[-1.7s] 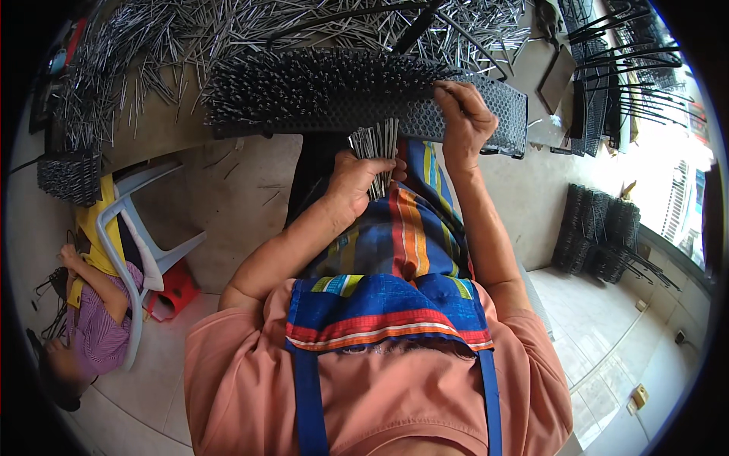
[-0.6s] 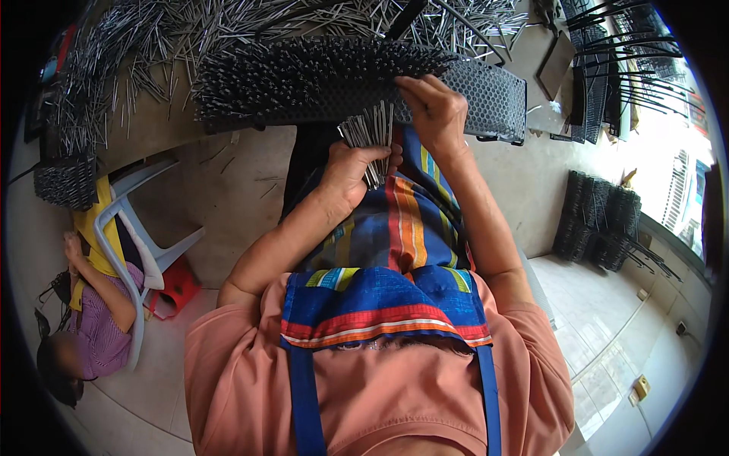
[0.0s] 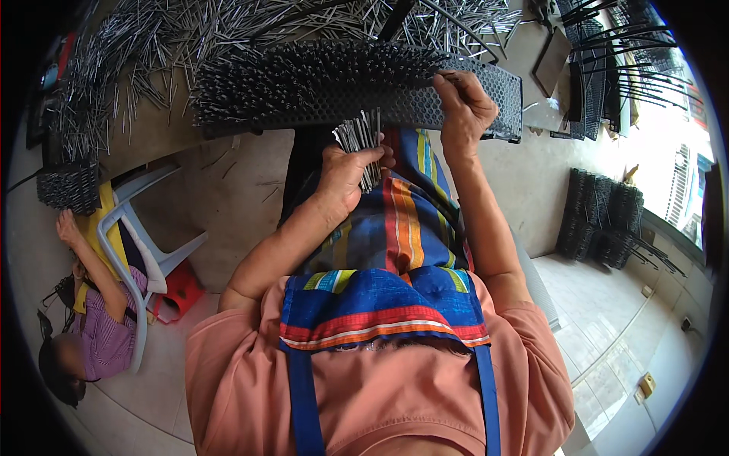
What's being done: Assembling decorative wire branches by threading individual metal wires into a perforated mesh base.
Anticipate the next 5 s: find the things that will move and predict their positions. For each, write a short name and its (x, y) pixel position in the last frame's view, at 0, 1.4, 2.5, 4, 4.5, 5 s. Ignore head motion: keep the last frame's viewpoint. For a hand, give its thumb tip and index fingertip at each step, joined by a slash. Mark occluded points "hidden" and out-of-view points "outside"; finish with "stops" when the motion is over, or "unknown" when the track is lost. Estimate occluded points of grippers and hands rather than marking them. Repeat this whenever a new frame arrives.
bundle of metal wires: (362, 141) (363, 149) (329, 151) stops
single metal wire: hidden hidden hidden (358, 124) (383, 132) hidden
left hand: (382, 150)/(383, 139) (384, 153)/(387, 139) (346, 156)/(349, 144) (353, 156)/(356, 140) (360, 156)/(363, 147) (349, 150)/(352, 142)
right hand: (437, 80)/(441, 76) (382, 126)/(385, 130) (351, 107)/(354, 103) (355, 87)/(358, 80) (384, 103)/(384, 103) (382, 114)/(382, 115)

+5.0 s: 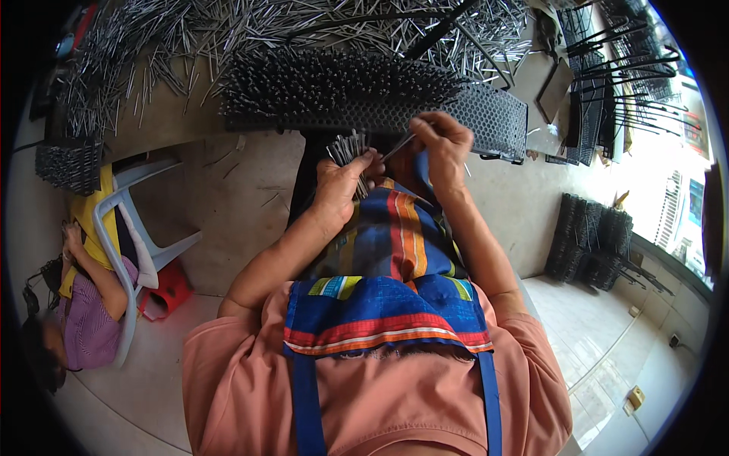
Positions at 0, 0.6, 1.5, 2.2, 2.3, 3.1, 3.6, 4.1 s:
bundle of metal wires: (352, 157) (366, 160) (368, 160) (374, 151) (375, 149) (381, 153) (387, 153) (380, 177)
left hand: (370, 157)/(372, 150) (384, 169)/(386, 162) (385, 166)/(389, 158) (394, 156)/(395, 150) (395, 154)/(395, 149) (400, 161)/(402, 155) (403, 162)/(406, 152) (397, 186)/(401, 178)
right hand: (406, 126)/(406, 126) (401, 94)/(404, 88) (439, 100)/(439, 100) (420, 99)/(422, 92) (413, 95)/(415, 90) (444, 95)/(448, 95) (432, 119)/(439, 108) (460, 105)/(464, 105)

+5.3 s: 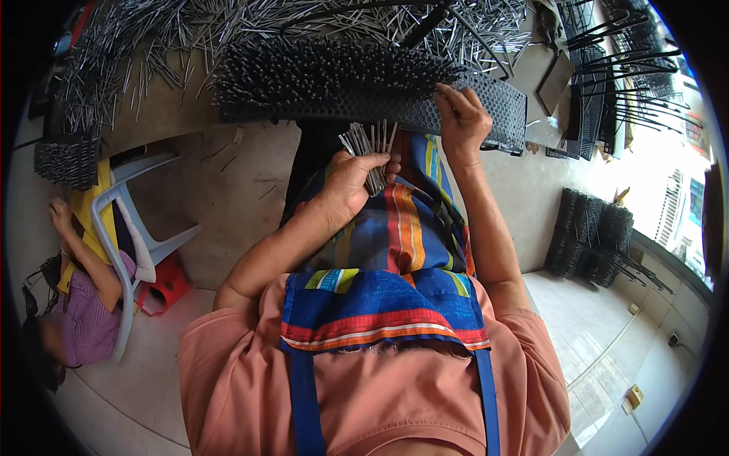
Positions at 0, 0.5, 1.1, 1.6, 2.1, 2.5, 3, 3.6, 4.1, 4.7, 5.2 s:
bundle of metal wires: (369, 149) (350, 149) (340, 148) (341, 146) (341, 147) (354, 168) (355, 149) (354, 146) (351, 147) (358, 162) (359, 153)
left hand: (386, 156)/(389, 148) (367, 150)/(370, 142) (356, 151)/(357, 143) (357, 148)/(361, 141) (360, 143)/(366, 135) (367, 184)/(377, 167) (368, 159)/(370, 148) (368, 151)/(370, 140) (376, 151)/(378, 142) (368, 172)/(374, 162) (375, 163)/(375, 150)
right hand: (440, 98)/(442, 84) (405, 114)/(407, 118) (375, 87)/(378, 82) (363, 84)/(365, 76) (367, 120)/(366, 121) (387, 81)/(390, 78) (377, 85)/(380, 78) (372, 81)/(375, 74) (386, 132)/(387, 137) (427, 95)/(428, 93) (393, 85)/(396, 80)

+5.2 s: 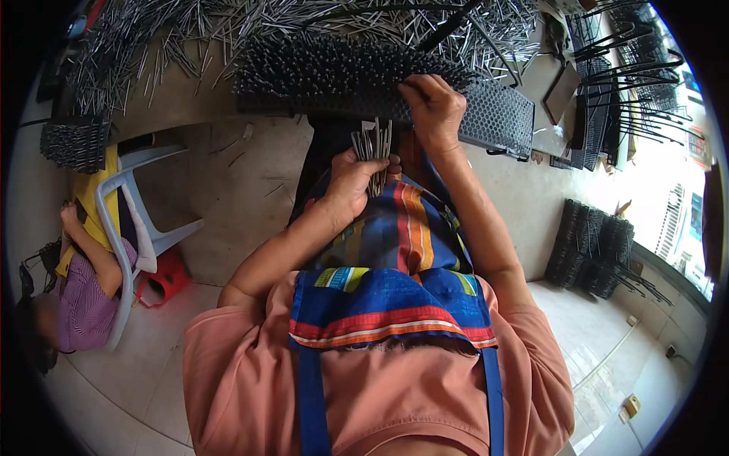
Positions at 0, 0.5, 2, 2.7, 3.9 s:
bundle of metal wires: (372, 150) (377, 146) (386, 150) (387, 146) (387, 166)
left hand: (388, 161)/(388, 148) (390, 154)/(391, 144) (398, 159)/(403, 145) (400, 148)/(402, 139) (397, 171)/(404, 166)
right hand: (410, 86)/(413, 81) (404, 86)/(408, 79) (424, 94)/(427, 91) (423, 105)/(428, 100) (461, 102)/(463, 101)

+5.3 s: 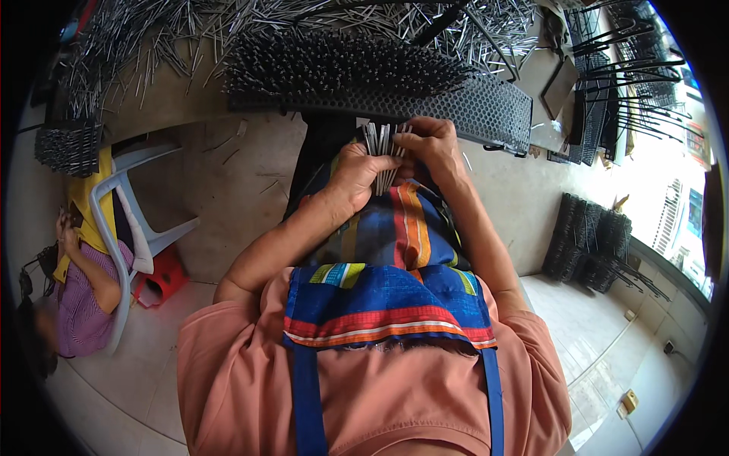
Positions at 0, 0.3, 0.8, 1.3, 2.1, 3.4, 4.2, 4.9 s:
bundle of metal wires: (383, 150) (354, 151) (352, 148) (350, 141) (358, 153) (362, 149) (373, 149) (381, 142)
left hand: (399, 158)/(403, 146) (367, 157)/(371, 145) (367, 155)/(369, 141) (363, 146)/(365, 137) (368, 162)/(372, 148) (369, 152)/(376, 140) (385, 146)/(395, 140) (385, 147)/(395, 139)
right hand: (402, 134)/(402, 134) (399, 91)/(402, 87) (377, 86)/(378, 80) (368, 95)/(372, 90) (403, 83)/(404, 79) (414, 90)/(416, 86) (399, 125)/(402, 128) (418, 95)/(421, 90)

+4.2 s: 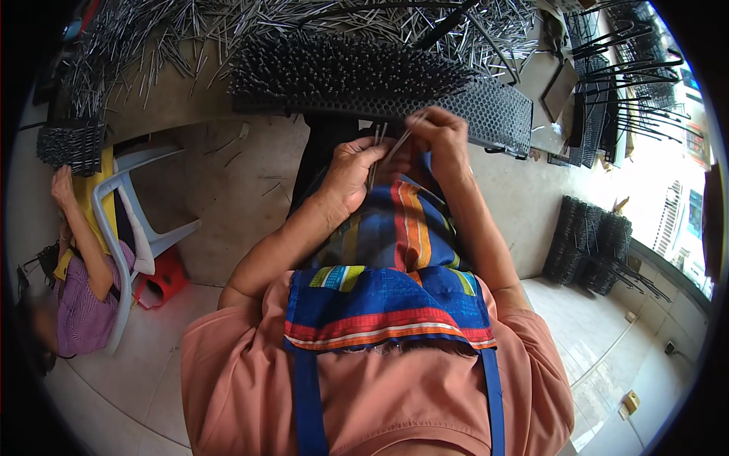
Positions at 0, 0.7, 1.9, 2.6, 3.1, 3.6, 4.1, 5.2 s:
left hand: (387, 148)/(398, 142) (387, 148)/(397, 141) (390, 157)/(394, 157) (333, 149)/(343, 143) (198, 53)/(203, 39) (188, 31)/(189, 21) outside (269, 10)/outside
right hand: (402, 127)/(404, 130) (420, 98)/(423, 92) (444, 103)/(446, 97) (435, 97)/(437, 91) (424, 102)/(430, 86) (429, 101)/(428, 84) (407, 177)/(411, 163) (400, 168)/(401, 158)

